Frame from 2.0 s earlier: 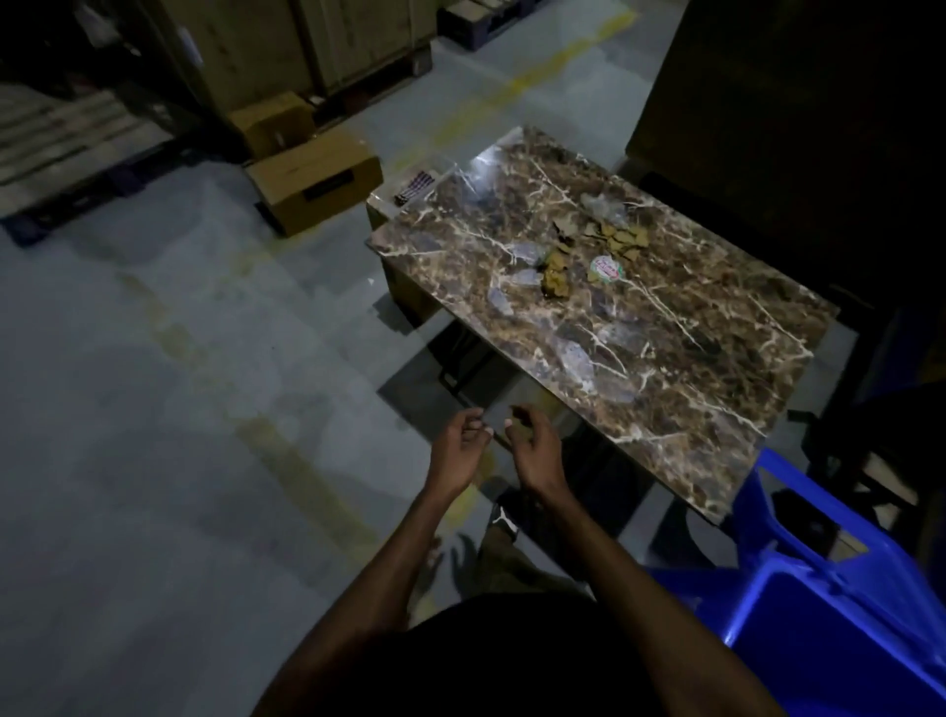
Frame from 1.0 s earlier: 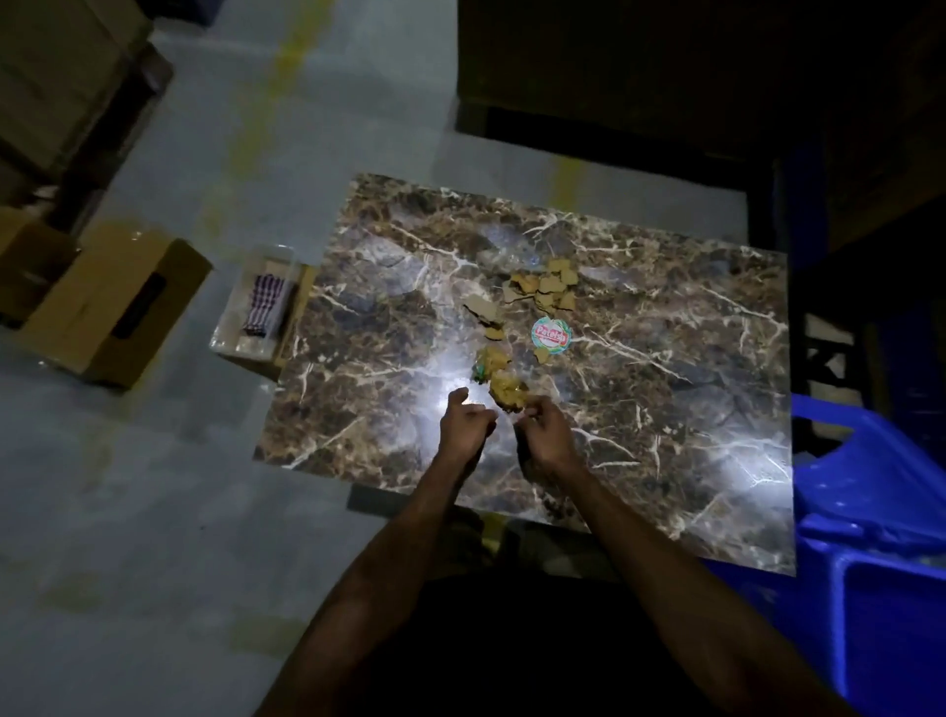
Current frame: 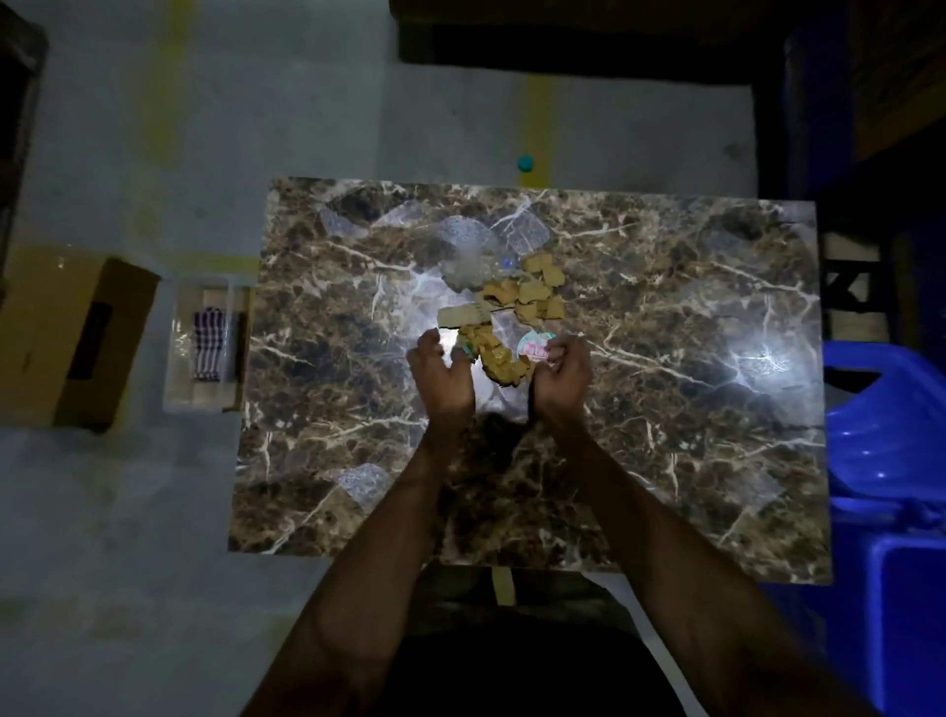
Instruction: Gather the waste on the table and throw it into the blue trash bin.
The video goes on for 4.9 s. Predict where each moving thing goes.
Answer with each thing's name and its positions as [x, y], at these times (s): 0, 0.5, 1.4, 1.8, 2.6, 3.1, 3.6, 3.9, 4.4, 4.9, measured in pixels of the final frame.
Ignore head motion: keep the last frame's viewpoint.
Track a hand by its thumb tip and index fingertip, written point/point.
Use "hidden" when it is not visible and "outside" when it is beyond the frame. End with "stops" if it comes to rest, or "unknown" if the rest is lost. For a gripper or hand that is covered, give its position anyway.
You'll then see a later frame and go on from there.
bunch of cardboard scraps and clear plastic: [503, 315] [502, 323] [513, 345] [513, 328] [595, 365] [736, 499] [876, 652] [942, 676] outside [831, 601]
left hand: [457, 351]/[443, 338] [477, 294]/[470, 273] [504, 340]/[504, 323] [510, 337]/[512, 322] [598, 416]/[608, 404] [812, 602]/[822, 592] outside outside outside outside
right hand: [546, 368]/[547, 354] [534, 300]/[537, 281] [522, 335]/[521, 327] [535, 336]/[532, 318] [628, 427]/[625, 415] [848, 632]/[835, 615] outside outside outside outside

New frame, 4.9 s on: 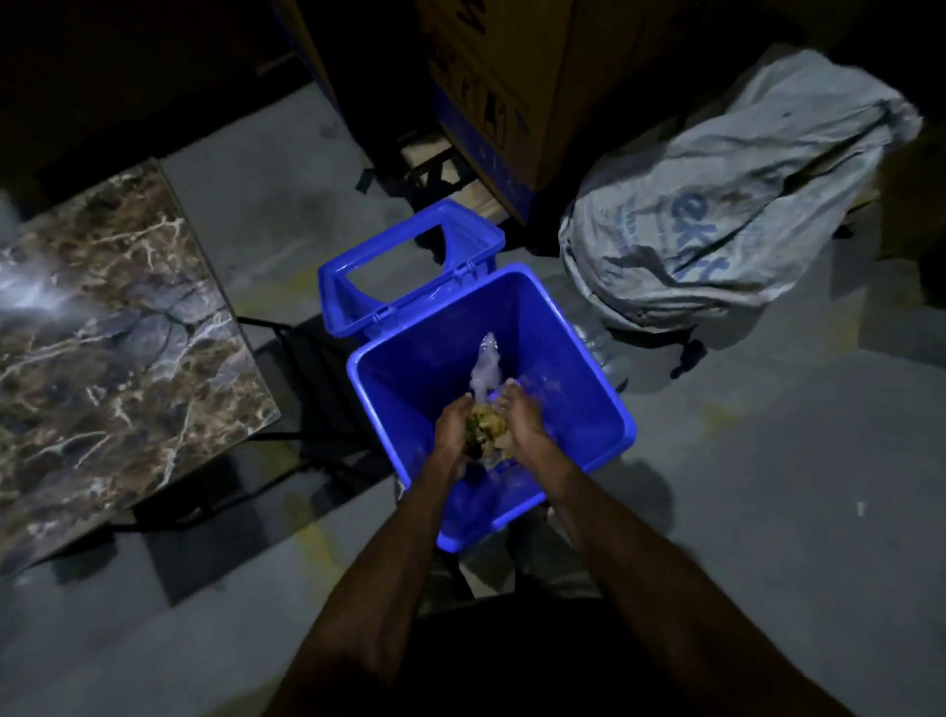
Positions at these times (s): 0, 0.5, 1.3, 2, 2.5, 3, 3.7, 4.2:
left hand: [474, 398]/[489, 411] [457, 402]/[460, 399] [207, 540]/[215, 524] outside outside outside outside outside
right hand: [506, 388]/[491, 403] [512, 386]/[503, 402] [237, 500]/[224, 508] outside outside outside outside outside

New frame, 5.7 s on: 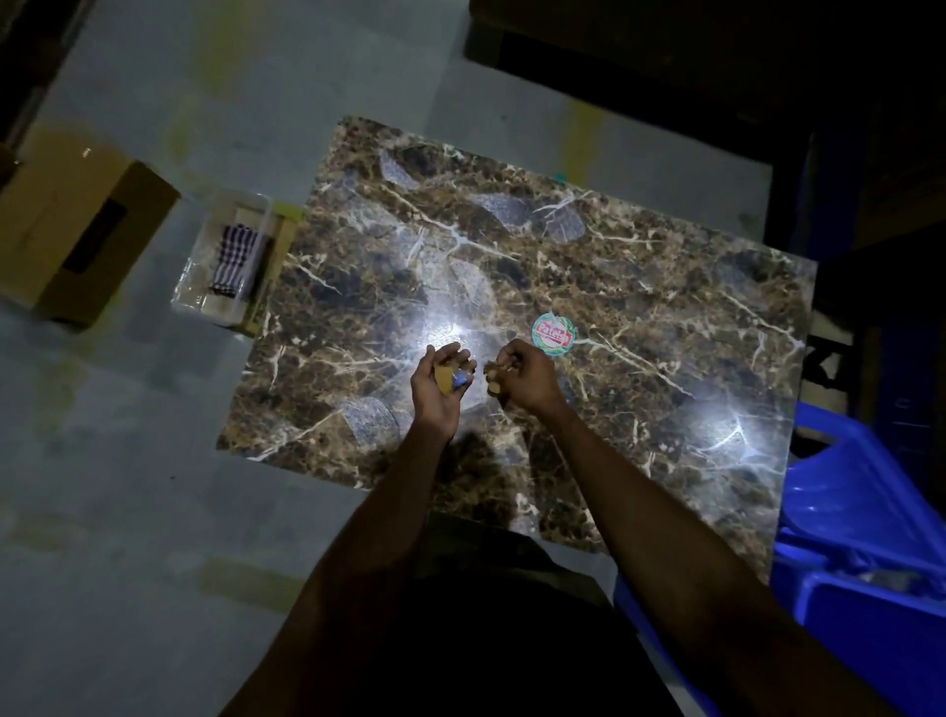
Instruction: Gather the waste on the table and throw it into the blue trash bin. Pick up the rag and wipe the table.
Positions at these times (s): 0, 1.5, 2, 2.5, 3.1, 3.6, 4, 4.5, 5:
few cardboard scraps with a blue bit: [451, 378] hidden hidden outside hidden hidden hidden hidden hidden

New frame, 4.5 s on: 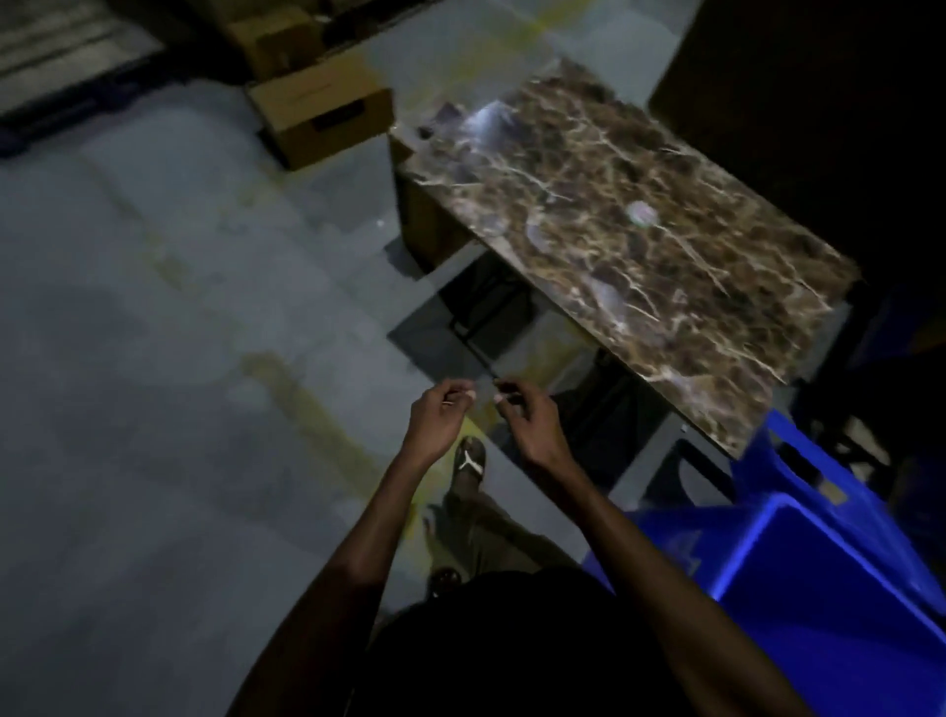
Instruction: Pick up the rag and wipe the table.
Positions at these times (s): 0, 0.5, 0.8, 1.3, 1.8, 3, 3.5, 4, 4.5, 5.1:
purple and white checked rag: [440, 121] [440, 121] [440, 121] [440, 121] [440, 121] [454, 108] [436, 14] outside outside outside
left hand: [471, 398]/[475, 393] [362, 298]/[366, 297] [347, 223]/[348, 231] [357, 113]/[363, 115] [401, 85]/[406, 92] [443, 116]/[454, 115] [420, 3]/[429, 1] [372, 8]/outside outside outside/[365, 1]
right hand: [497, 394]/[497, 388] [396, 276]/[398, 267] [379, 211]/[384, 208] [399, 128]/[404, 127] [428, 86]/[432, 85] [435, 111]/[438, 114] [441, 25]/[430, 34] outside outside outside

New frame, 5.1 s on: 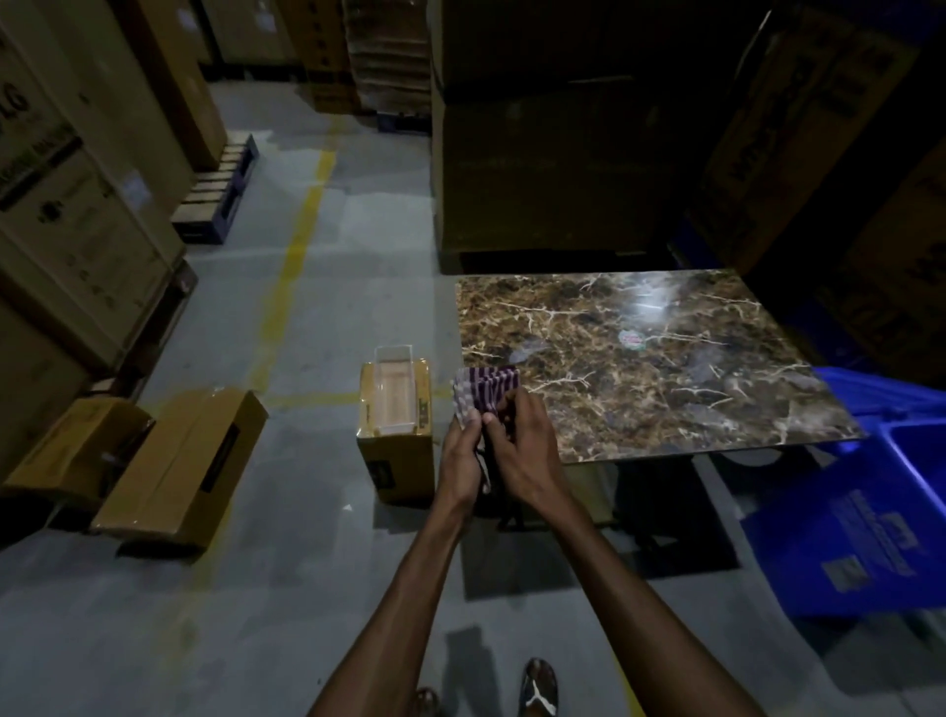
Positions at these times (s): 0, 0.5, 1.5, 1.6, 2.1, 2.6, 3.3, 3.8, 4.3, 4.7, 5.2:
purple and white checked rag: [485, 399] [550, 396] [570, 422] [570, 435] [572, 500] [521, 472] [504, 426] [517, 424] [524, 434] stops
left hand: [478, 419]/[492, 405] [549, 420]/[553, 395] [570, 389]/[557, 378] [564, 400]/[561, 399] [552, 489]/[536, 470] [494, 462]/[494, 461] [471, 457]/[468, 439] [479, 469]/[476, 417] [474, 454]/[475, 412] [476, 459]/[476, 413] [480, 467]/[471, 409]
right hand: [491, 414]/[498, 401] [573, 398]/[570, 392] [595, 430]/[586, 419] [592, 430]/[587, 422] [587, 479]/[578, 477] [536, 457]/[535, 453] [484, 447]/[483, 425] [498, 443]/[497, 423] [507, 459]/[503, 434] [509, 475]/[497, 443] [512, 462]/[502, 437]

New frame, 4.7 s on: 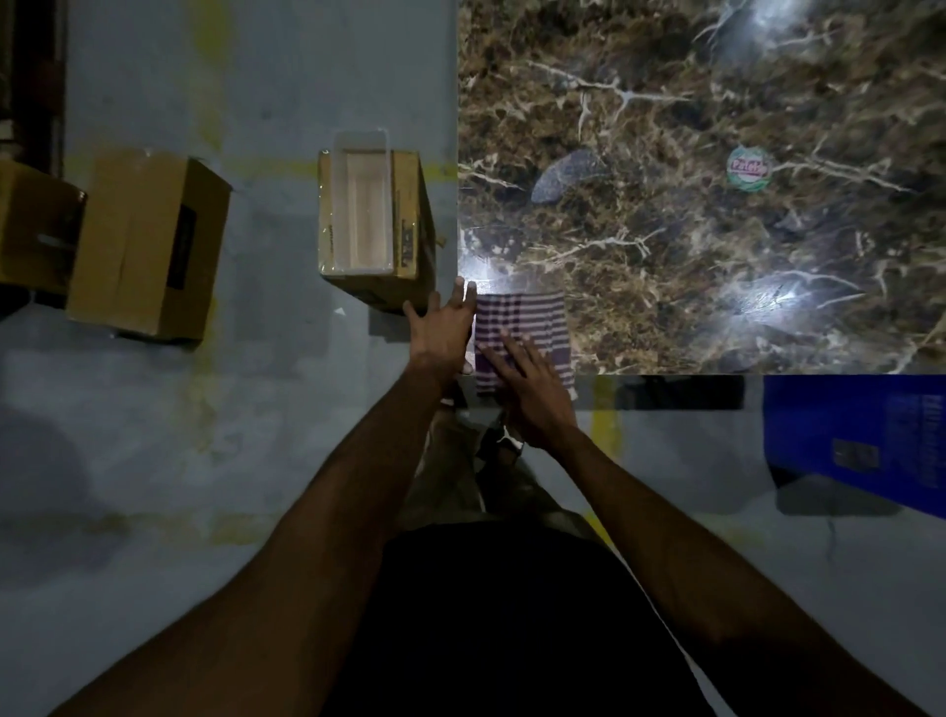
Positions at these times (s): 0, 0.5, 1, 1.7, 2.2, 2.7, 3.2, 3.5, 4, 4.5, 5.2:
purple and white checked rag: [523, 344] [529, 338] [535, 329] [518, 327] [526, 333] [542, 335] [563, 338] [531, 329] [535, 336] [543, 339] [528, 279]
left hand: [462, 356]/[469, 288] [466, 365]/[463, 281] [459, 363]/[463, 282] [463, 363]/[465, 281] [466, 356]/[467, 280] [464, 353]/[470, 278] [459, 354]/[470, 276] [460, 347]/[471, 276] [460, 347]/[471, 278] [459, 351]/[470, 279] [458, 362]/[459, 305]
right hand: [501, 386]/[492, 341] [508, 371]/[499, 334] [504, 362]/[502, 324] [491, 365]/[486, 322] [502, 366]/[494, 329] [517, 367]/[509, 333] [536, 365]/[528, 331] [502, 361]/[497, 324] [513, 365]/[500, 330] [519, 368]/[507, 334] [498, 299]/[496, 269]

